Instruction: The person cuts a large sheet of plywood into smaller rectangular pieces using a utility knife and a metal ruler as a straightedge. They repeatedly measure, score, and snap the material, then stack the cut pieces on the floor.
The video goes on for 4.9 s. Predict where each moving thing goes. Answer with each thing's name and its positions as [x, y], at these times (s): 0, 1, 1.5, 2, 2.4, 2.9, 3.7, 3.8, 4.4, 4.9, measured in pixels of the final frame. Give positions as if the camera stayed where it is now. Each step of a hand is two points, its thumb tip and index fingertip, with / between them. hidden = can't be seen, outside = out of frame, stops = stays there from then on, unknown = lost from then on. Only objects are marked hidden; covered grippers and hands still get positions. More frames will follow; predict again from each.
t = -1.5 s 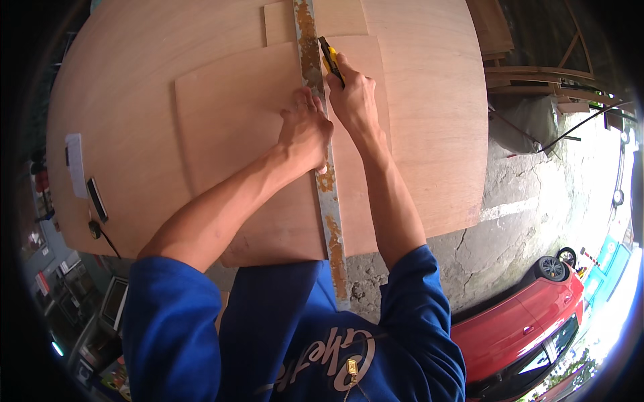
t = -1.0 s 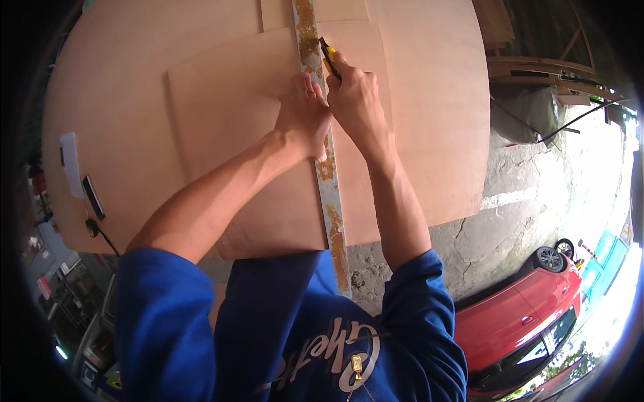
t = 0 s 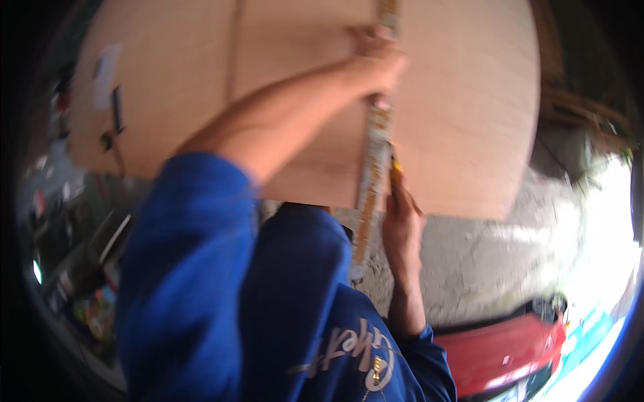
yellow and black utility knife: [395, 166] [431, 137] [406, 14] [406, 32] [399, 99] [385, 187] [419, 41] [412, 19] [406, 10] [397, 124]
long rusty metal ruler: [378, 126] [379, 112] [380, 104] [380, 106] [378, 118] [374, 133] [377, 112] [376, 106] [378, 106] [377, 121]
left hand: [376, 103]/[388, 67] [372, 106]/[381, 56] [369, 108]/[376, 66] [370, 102]/[377, 61] [369, 106]/[380, 49] [373, 104]/[377, 51] [369, 106]/[377, 64] [369, 101]/[377, 76] [368, 102]/[375, 63] [370, 100]/[379, 50]
right hand: [394, 198]/[402, 171] [420, 162]/[438, 138] [408, 31]/[416, 15] [408, 53]/[411, 35] [398, 134]/[409, 104] [378, 225]/[394, 195] [414, 68]/[428, 46] [410, 38]/[422, 21] [409, 29]/[411, 12] [392, 164]/[407, 129]

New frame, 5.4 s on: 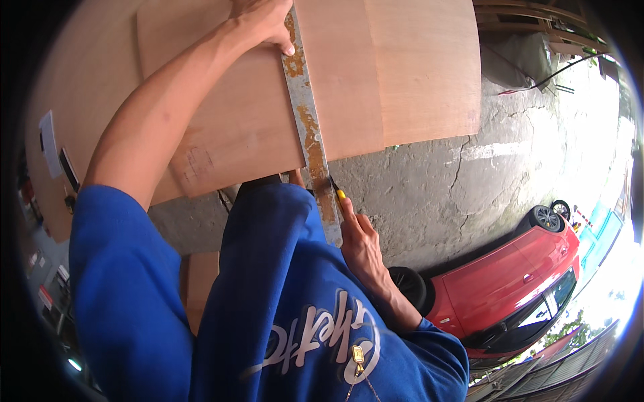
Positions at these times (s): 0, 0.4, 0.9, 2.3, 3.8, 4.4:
yellow and black utility knife: [340, 195] [366, 183] [426, 127] outside outside [318, 59]
long rusty metal ruler: [300, 90] [317, 91] [388, 37] outside stops
left hand: [286, 56]/[273, 2] [315, 31]/outside outside outside outside outside
right hand: [348, 222]/[351, 194] [360, 198]/[377, 177] [426, 138]/[436, 122] outside outside [308, 35]/[317, 37]

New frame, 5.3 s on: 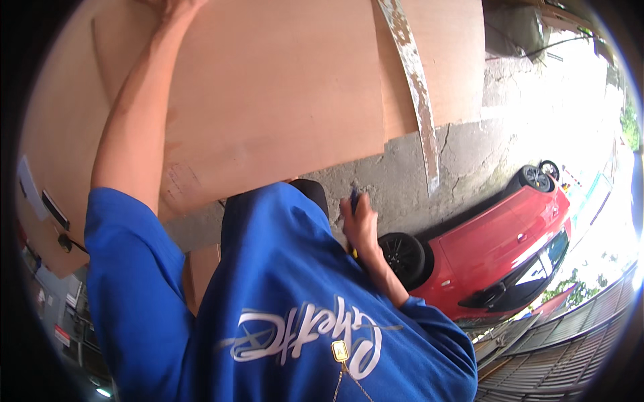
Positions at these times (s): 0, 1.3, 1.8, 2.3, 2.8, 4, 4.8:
yellow and black utility knife: [354, 206] outside outside outside [323, 68] outside outside
right hand: [345, 201]/[353, 198] outside outside outside [305, 47]/[320, 47] outside outside

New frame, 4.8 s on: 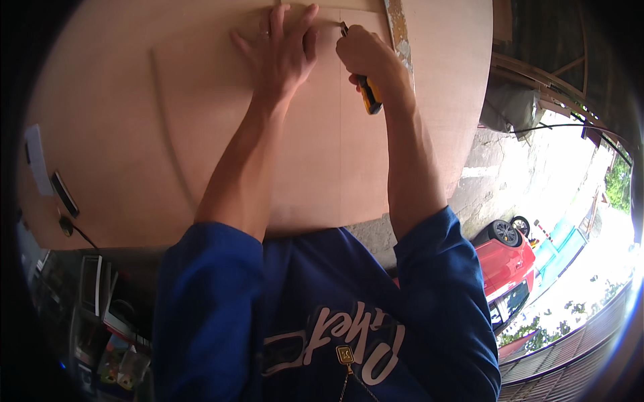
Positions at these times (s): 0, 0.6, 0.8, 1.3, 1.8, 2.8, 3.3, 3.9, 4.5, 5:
yellow and black utility knife: [364, 82] [341, 221] [337, 262] [369, 146] [361, 140] [355, 63] [361, 81] [346, 181] [352, 272] [360, 141]
wide reddish plywood panel: [282, 121] [282, 121] [282, 121] [282, 121] [272, 111] [275, 124] [275, 124] [275, 124] [275, 124] [268, 109]
left hand: [313, 34]/[308, 9] [309, 23]/[303, 3] [309, 18]/outside [203, 125]/[149, 134] [208, 143]/[168, 149] [317, 33]/[303, 8] [320, 33]/[314, 9] [317, 24]/[307, 4] [310, 21]/outside [209, 146]/[168, 143]
right hand: [353, 48]/[352, 56] [337, 222]/[345, 217] [336, 256]/[341, 246] [356, 149]/[370, 146] [349, 132]/[361, 131] [341, 27]/[347, 33] [346, 43]/[349, 47] [340, 168]/[348, 166] [348, 270]/[353, 270] [345, 142]/[360, 134]

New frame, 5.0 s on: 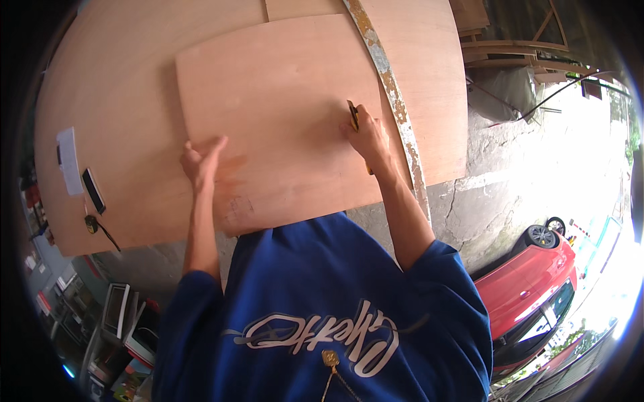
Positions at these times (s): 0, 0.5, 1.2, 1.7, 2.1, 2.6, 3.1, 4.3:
yellow and black utility knife: [357, 126] [379, 164] [420, 144] [430, 147] [362, 258] [355, 229] [333, 165] [345, 233]
long rusty metal ruler: [393, 100] [393, 100] [384, 84] [391, 64] stops
wide reddish plywood panel: [279, 119] [223, 138] [238, 150] [238, 150] [238, 150] [238, 150] [238, 150] [196, 231]
narrow plywood offcut strip: hidden [354, 111] [357, 110] [221, 238] [247, 288] hidden hidden hidden
left hand: [225, 137]/[191, 141] [178, 158]/[151, 167] [372, 163]/[328, 141] [231, 280]/[223, 271] [253, 301]/[250, 296] [323, 299]/[326, 283] [248, 212]/[246, 206] [190, 273]/[184, 261]
right hand: [344, 128]/[357, 120] [373, 147]/[374, 134] [402, 166]/[419, 144] [418, 163]/[424, 156] [362, 265]/[361, 259] [353, 237]/[350, 221] [331, 176]/[330, 157] [343, 248]/[339, 236]

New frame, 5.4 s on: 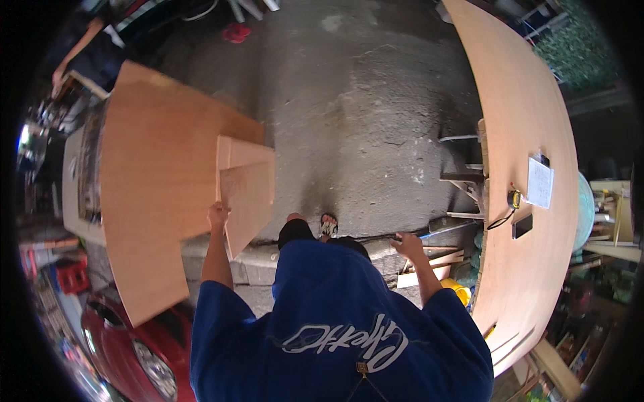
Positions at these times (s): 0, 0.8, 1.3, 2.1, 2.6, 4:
yellow and black utility knife: [490, 332] [490, 332] [490, 332] [490, 332] [491, 333] [491, 347]
long rusty metal ruler: [517, 348] [517, 348] [517, 348] [517, 348] outside [480, 401]
wide reddish plywood panel: [247, 201] [254, 163] hidden hidden hidden hidden
pale rectangular plywood board: [506, 347] [506, 347] [506, 347] [506, 347] [506, 347] outside
left hand: [229, 207]/[225, 208] [242, 159]/[240, 163] [382, 149]/[382, 145] [468, 339]/[479, 338] [482, 321]/[486, 314] [460, 370]/[462, 362]
right hand: [390, 242]/[398, 235] [301, 197]/[301, 187] [371, 336]/[368, 336] [380, 361]/[376, 358] [417, 395]/[418, 398] outside

